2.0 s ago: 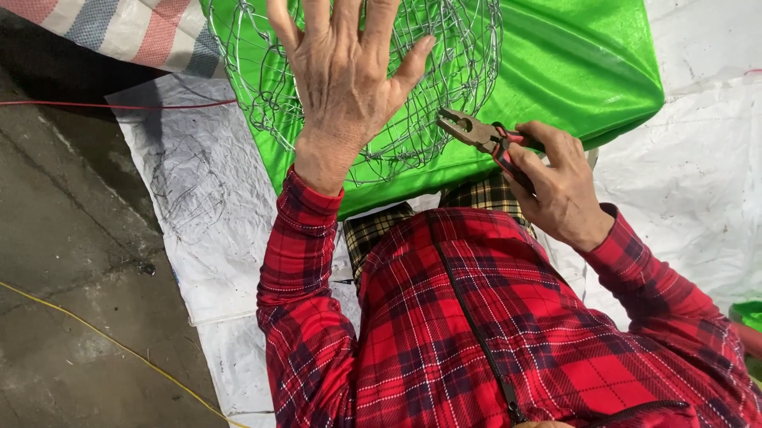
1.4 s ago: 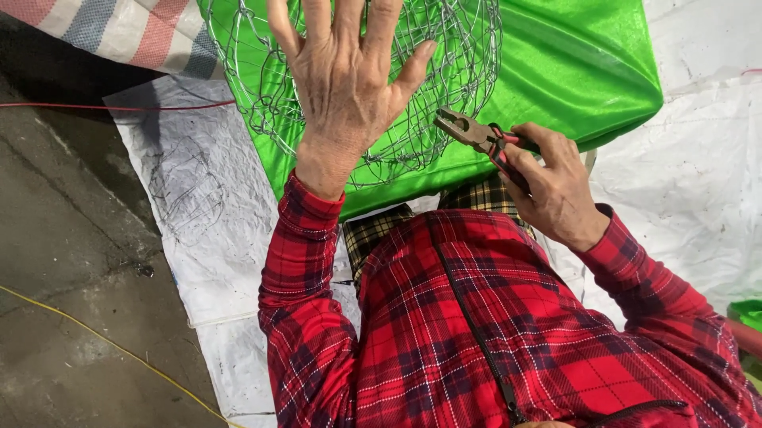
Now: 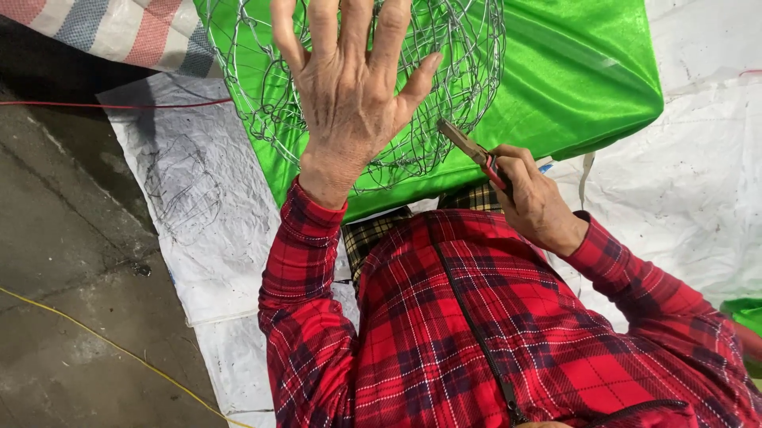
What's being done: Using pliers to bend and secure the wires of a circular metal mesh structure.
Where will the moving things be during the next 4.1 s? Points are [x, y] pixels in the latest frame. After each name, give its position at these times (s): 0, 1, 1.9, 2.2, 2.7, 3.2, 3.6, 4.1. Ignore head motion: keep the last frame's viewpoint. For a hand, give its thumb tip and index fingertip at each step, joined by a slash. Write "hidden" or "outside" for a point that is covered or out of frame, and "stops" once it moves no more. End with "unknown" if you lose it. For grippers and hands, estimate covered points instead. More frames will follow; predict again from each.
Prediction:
red and black pliers: [486, 160] [483, 160] [473, 157] [470, 155] [477, 151] stops
right hand: [498, 185]/[499, 162] [502, 187]/[488, 150] [479, 185]/[478, 140] [473, 183]/[471, 140] [482, 178]/[481, 135] [494, 175]/[487, 139] [497, 176]/[491, 131] [494, 176]/[485, 136]

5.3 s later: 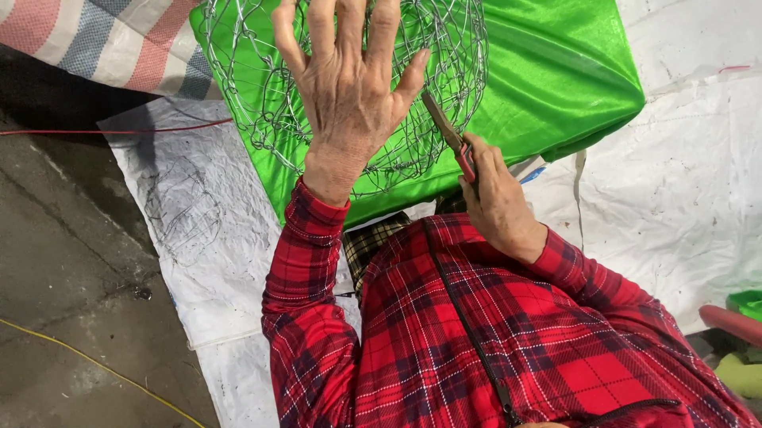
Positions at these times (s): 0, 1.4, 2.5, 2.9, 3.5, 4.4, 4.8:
red and black pliers: [461, 149] [469, 154] [468, 161] [460, 159] [452, 161] [422, 176] [413, 176]
left hand: [425, 36]/outside [437, 41]/outside [403, 110]/[355, 80] [405, 118]/[359, 78] [387, 118]/[361, 80] [378, 147]/[325, 103] [334, 130]/[329, 113]
right hand: [465, 180]/[465, 134] [483, 186]/[474, 145] [473, 197]/[456, 162] [468, 203]/[449, 165] [462, 204]/[442, 168] [436, 218]/[409, 185] [431, 218]/[403, 185]

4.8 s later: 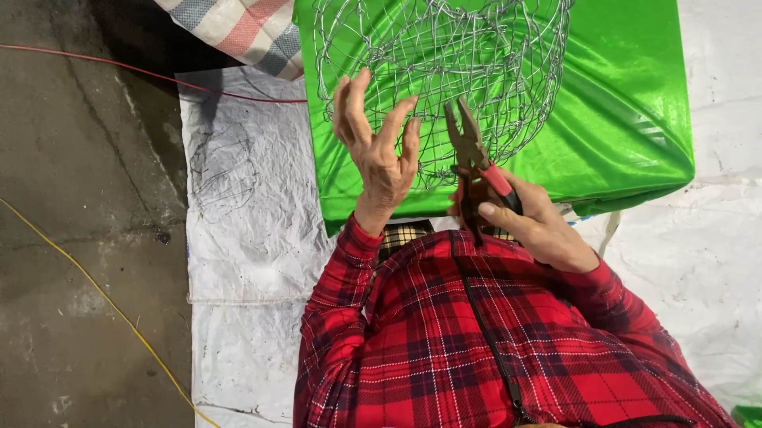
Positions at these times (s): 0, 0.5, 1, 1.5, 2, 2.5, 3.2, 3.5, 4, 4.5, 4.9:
red and black pliers: [475, 170] [470, 166] [464, 163] [467, 163] [467, 166] [469, 171] [461, 171] [459, 169] [465, 186] [455, 183] [455, 185]
left hand: [416, 113]/[415, 99] [422, 117]/[425, 105] [430, 111]/[429, 109] [429, 110]/[426, 111] [430, 112]/[425, 111] [427, 112]/[425, 106] [421, 108]/[418, 111] [420, 107]/[414, 113] [383, 138]/[386, 124] [408, 147]/[409, 144] [406, 142]/[408, 144]
right hand: [482, 211]/[462, 178] [481, 209]/[456, 182] [477, 202]/[454, 185] [477, 200]/[455, 182] [471, 199]/[455, 192] [485, 210]/[454, 191] [476, 207]/[457, 191] [467, 201]/[455, 192] [489, 212]/[478, 209] [480, 205]/[467, 205] [473, 204]/[449, 195]

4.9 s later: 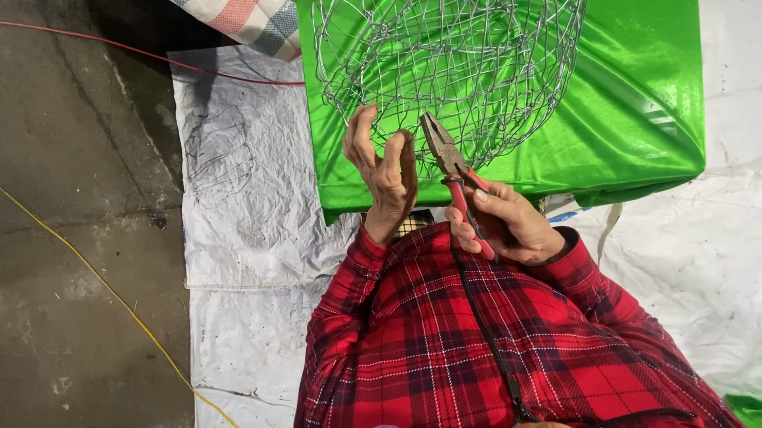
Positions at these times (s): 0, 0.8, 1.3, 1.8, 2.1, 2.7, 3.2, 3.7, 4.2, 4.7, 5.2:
red and black pliers: [458, 176] [452, 178] [449, 173] [452, 168] [455, 171] [467, 194] [477, 164] [474, 148] [498, 163] [530, 180] [530, 181]
round wire mesh basket: [450, 55] [454, 55] [455, 51] [457, 56] [459, 57] [469, 55] [505, 61] [514, 59] [526, 60] [539, 64] [526, 57]
left hand: [408, 131]/[410, 133] [399, 130]/[398, 123] [402, 131]/[399, 144] [413, 128]/[408, 146] [418, 127]/[410, 143] [426, 137]/[416, 151] [433, 133]/[415, 113] [443, 122]/[416, 95] [444, 121]/[434, 112] [451, 127]/[450, 129] [431, 124]/[435, 121]
right hand: [477, 196]/[452, 187] [468, 199]/[461, 201] [472, 190]/[456, 191] [476, 187]/[454, 187] [469, 195]/[456, 191] [486, 213]/[480, 219] [498, 187]/[486, 195] [496, 171]/[480, 177] [517, 188]/[501, 191] [559, 215]/[520, 197] [558, 218]/[515, 193]

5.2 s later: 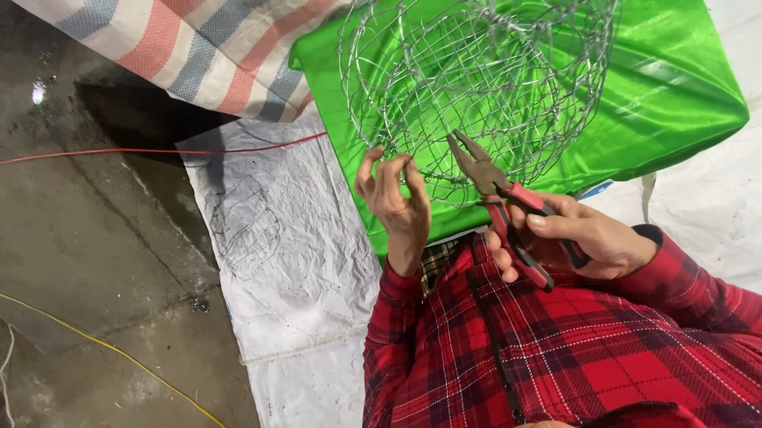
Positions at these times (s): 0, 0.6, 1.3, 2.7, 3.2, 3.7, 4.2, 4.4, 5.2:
red and black pliers: [500, 194] [636, 1] outside [557, 23] [539, 44] [554, 107] [517, 134] [514, 130] [505, 133]
round wire mesh basket: [477, 81] [424, 70] [401, 68] [395, 61] [390, 68] [397, 36] [376, 64] [377, 64] [373, 59]
left hand: [410, 162]/[412, 158] [330, 115]/[329, 101] [303, 86]/[306, 83] outside outside [323, 35]/[320, 29] [474, 29]/[480, 18] [467, 32]/[474, 21] [461, 88]/[471, 71]
right hand: [533, 223]/[492, 207] [615, 39]/[622, 8] [527, 4]/outside [548, 56]/[551, 48] [527, 75]/[529, 66] [553, 141]/[546, 126] [521, 164]/[511, 142] [518, 159]/[508, 137] [505, 160]/[496, 144]

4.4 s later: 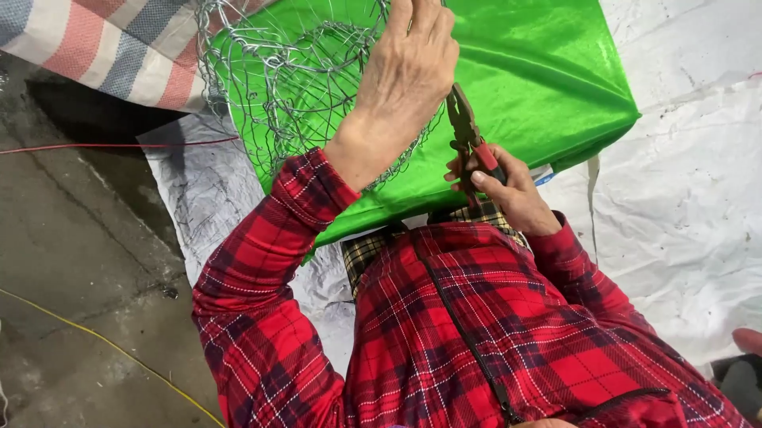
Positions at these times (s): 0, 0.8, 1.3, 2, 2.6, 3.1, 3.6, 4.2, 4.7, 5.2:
red and black pliers: [472, 147] [463, 152] [462, 149] [458, 148] [456, 152] [455, 152] [456, 150] [454, 133] [463, 129] [457, 126]
round wire mesh basket: [324, 81] [318, 77] [322, 79] [315, 78] [308, 83] [302, 89] [305, 84] [307, 82] [310, 80] [314, 80]
left hand: [420, 49]/[426, 38] [416, 108]/[425, 92] [415, 130]/[410, 120] [416, 116]/[414, 107] [406, 111]/[417, 100] [406, 115]/[416, 106] [407, 119]/[421, 108] [409, 121]/[420, 118] stops
right hand: [475, 178]/[466, 154] [462, 180]/[454, 162] [450, 170]/[449, 166] [443, 172]/[443, 167] [444, 173]/[452, 169] [454, 172]/[453, 167] [463, 181]/[457, 168] [457, 161]/[455, 159] [452, 169]/[458, 158] [455, 158]/[452, 152]

